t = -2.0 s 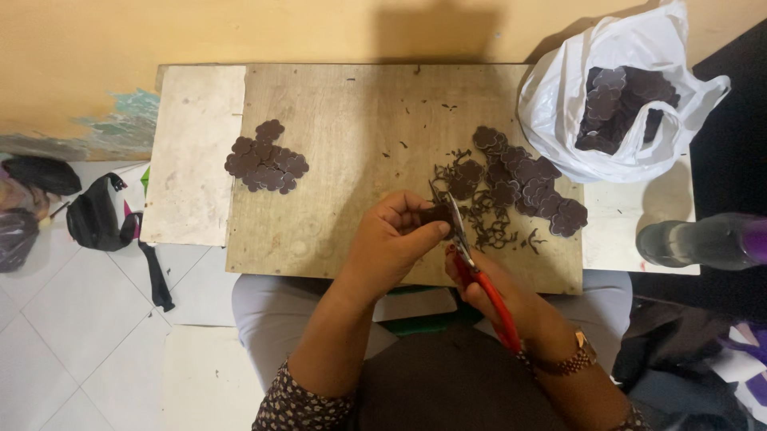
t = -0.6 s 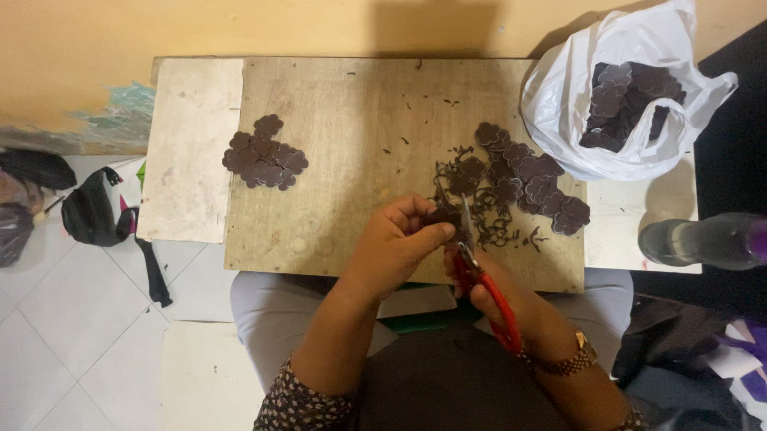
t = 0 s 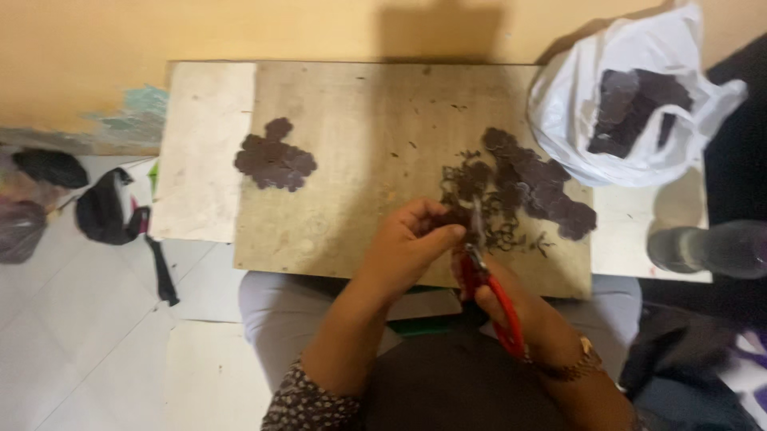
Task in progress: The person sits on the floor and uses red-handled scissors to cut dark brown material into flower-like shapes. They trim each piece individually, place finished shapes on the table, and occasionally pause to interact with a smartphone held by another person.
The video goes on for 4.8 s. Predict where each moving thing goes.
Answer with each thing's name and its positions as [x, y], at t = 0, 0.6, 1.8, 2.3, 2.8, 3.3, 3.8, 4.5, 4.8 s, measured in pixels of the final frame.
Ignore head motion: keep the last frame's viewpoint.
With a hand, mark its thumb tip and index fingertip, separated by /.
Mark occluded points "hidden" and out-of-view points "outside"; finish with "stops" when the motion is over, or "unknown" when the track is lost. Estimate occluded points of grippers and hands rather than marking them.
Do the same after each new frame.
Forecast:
red-handled scissors: [478, 267] [484, 250] [489, 262] [492, 259] [492, 257] [494, 253] [499, 249] [494, 252] [493, 253]
dark brown flower-shaped piece: [454, 223] [455, 199] [460, 209] [468, 211] [467, 209] [473, 208] [476, 208] [470, 213] [467, 212]
left hand: [460, 227]/[460, 219] [456, 205]/[457, 201] [462, 220]/[461, 209] [467, 217]/[470, 212] [470, 218]/[470, 211] [476, 214]/[473, 214] [477, 214]/[474, 209] [469, 211]/[476, 213] [467, 213]/[472, 212]
right hand: [491, 288]/[461, 273] [477, 269]/[459, 255] [489, 293]/[463, 266] [501, 292]/[460, 260] [495, 284]/[458, 270] [503, 279]/[464, 258] [500, 271]/[471, 265] [504, 279]/[465, 271] [494, 274]/[468, 272]

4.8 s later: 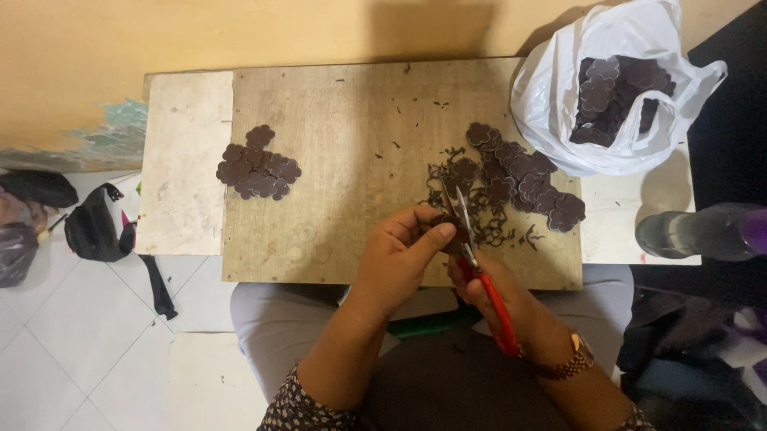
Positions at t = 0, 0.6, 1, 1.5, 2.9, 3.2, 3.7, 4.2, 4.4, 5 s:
red-handled scissors: [473, 263] [472, 264] [470, 265] [467, 264] [488, 227] [480, 228] [470, 245] [475, 219] [468, 209] [458, 205]
dark brown flower-shaped piece: [447, 229] [444, 228] [441, 228] [433, 230] [417, 209] [430, 211] [426, 199] [392, 205] [389, 199] [383, 194]
left hand: [447, 229]/[452, 228] [446, 228]/[451, 227] [440, 227]/[447, 224] [434, 230]/[438, 223] [418, 217]/[415, 204] [428, 215]/[431, 211] [428, 204]/[428, 193] [396, 205]/[386, 188] [395, 200]/[385, 184] [389, 201]/[379, 182]
right hand: [474, 285]/[453, 281] [479, 286]/[458, 291] [469, 284]/[460, 286] [463, 280]/[466, 290] [477, 229]/[474, 248] [459, 241]/[461, 247] [446, 263]/[447, 266] [458, 234]/[476, 222] [463, 226]/[478, 217] [453, 225]/[467, 220]

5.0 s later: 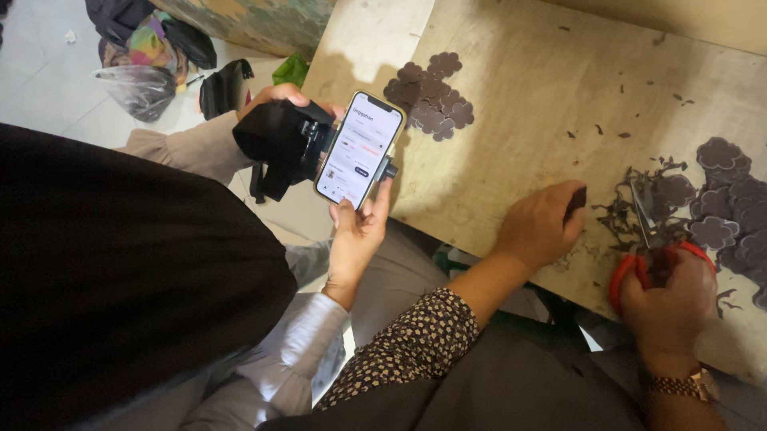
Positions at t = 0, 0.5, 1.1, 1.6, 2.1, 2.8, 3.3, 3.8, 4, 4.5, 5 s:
dark brown flower-shaped piece: [576, 200] [579, 197] [582, 200] [589, 202] [598, 204] [606, 205] [600, 205] stops
left hand: [580, 211]/[578, 185] [583, 208]/[581, 181] [583, 213]/[584, 185] [591, 213]/[591, 186] [596, 217]/[602, 187] [603, 218]/[610, 186] [598, 218]/[603, 188] stops
right hand: [634, 265]/[658, 268] [632, 265]/[664, 265] [633, 266]/[665, 263] [636, 268]/[665, 260] [643, 264]/[673, 255] [641, 262]/[676, 259] [641, 266]/[669, 261] stops

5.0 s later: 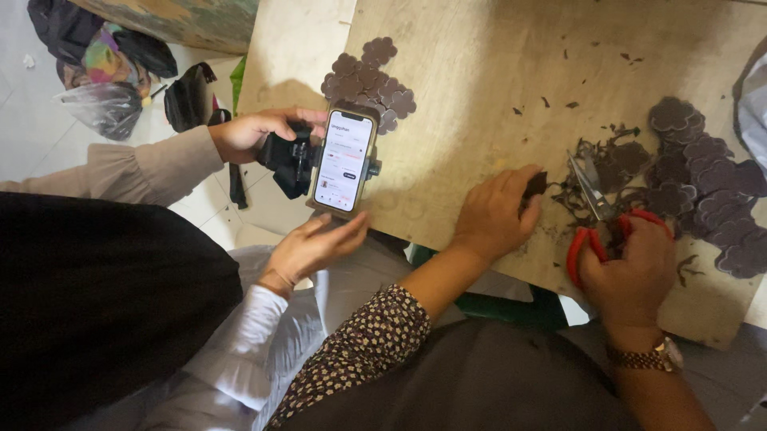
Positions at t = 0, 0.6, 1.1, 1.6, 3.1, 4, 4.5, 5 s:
red-handled scissors: [606, 220] [612, 239] [653, 286] [641, 352] [630, 353] [620, 347] [616, 326] [610, 334]
dark brown flower-shaped piece: [536, 184] [524, 191] [655, 198] [629, 253] [606, 253] [589, 257] [599, 246] [583, 250]
left hand: [537, 199]/[536, 166] [531, 196]/[528, 174] [649, 216]/[650, 166] [616, 266]/[604, 231] [599, 262]/[592, 245] [583, 270]/[572, 241] [590, 270]/[588, 226] [581, 273]/[576, 218]
right hand: [590, 239]/[622, 231] [586, 249]/[625, 235] [651, 329]/[597, 256] [654, 422]/[578, 296] [643, 415]/[568, 331] [628, 402]/[593, 358] [614, 372]/[578, 334] [612, 390]/[569, 339]

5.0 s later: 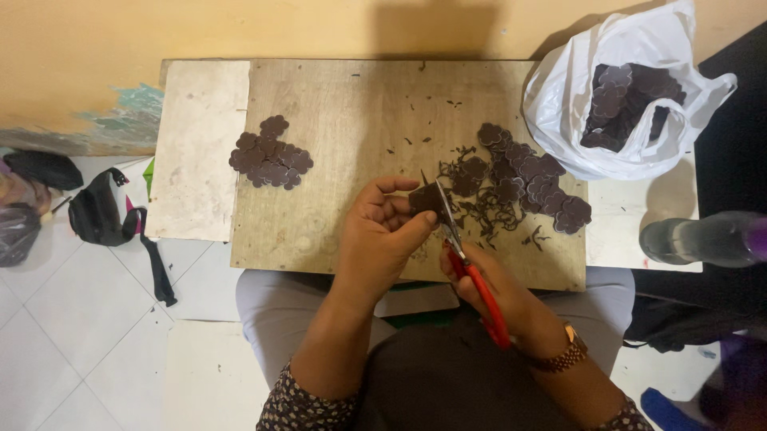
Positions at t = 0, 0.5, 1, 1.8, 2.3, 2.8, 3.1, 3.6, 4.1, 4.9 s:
red-handled scissors: [461, 254] [460, 253] [459, 253] [455, 258] [460, 257] [460, 257] [466, 256] [473, 252] [479, 254] [473, 250]
dark brown flower-shaped piece: [427, 201] [426, 200] [424, 202] [425, 210] [426, 208] [435, 209] [443, 213] [453, 216] [461, 221] [453, 218]
left hand: [429, 215]/[417, 183] [429, 212]/[416, 182] [425, 214]/[407, 180] [428, 223]/[410, 187] [428, 218]/[410, 186] [435, 222]/[427, 200] [443, 223]/[437, 216] [445, 213]/[450, 209] [456, 220]/[452, 219] [445, 216]/[443, 212]
right hand: [463, 281]/[448, 275] [463, 279]/[449, 277] [459, 278]/[453, 278] [464, 283]/[443, 277] [463, 280]/[448, 276] [468, 288]/[437, 258] [477, 282]/[438, 249] [483, 279]/[444, 260] [482, 278]/[445, 257] [477, 273]/[453, 269]

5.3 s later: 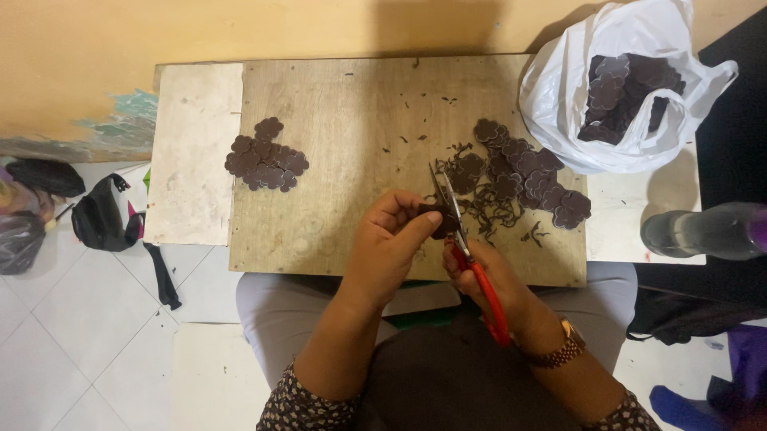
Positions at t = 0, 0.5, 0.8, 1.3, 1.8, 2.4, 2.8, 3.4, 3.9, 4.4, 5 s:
red-handled scissors: [464, 249] [463, 250] [460, 250] [458, 252] [465, 251] [455, 257] [455, 258] [456, 259] [454, 260] [454, 267] [454, 267]
dark brown flower-shaped piece: [439, 219] [435, 221] [428, 221] [418, 214] [415, 207] [422, 212] [422, 213] [419, 217] [415, 220] [418, 229] [421, 227]
left hand: [433, 216]/[431, 213] [429, 216]/[427, 211] [425, 215]/[425, 210] [421, 214]/[421, 206] [423, 215]/[424, 196] [425, 223]/[412, 193] [425, 224]/[412, 193] [425, 227]/[410, 195] [418, 225]/[401, 192] [422, 236]/[403, 203] [424, 236]/[407, 205]
right hand: [463, 275]/[448, 271] [463, 274]/[451, 274] [460, 277]/[451, 276] [454, 275]/[454, 278] [461, 276]/[445, 266] [456, 289]/[440, 270] [457, 288]/[443, 275] [461, 287]/[456, 284] [455, 288]/[458, 287] [454, 298]/[450, 288] [459, 297]/[446, 286]

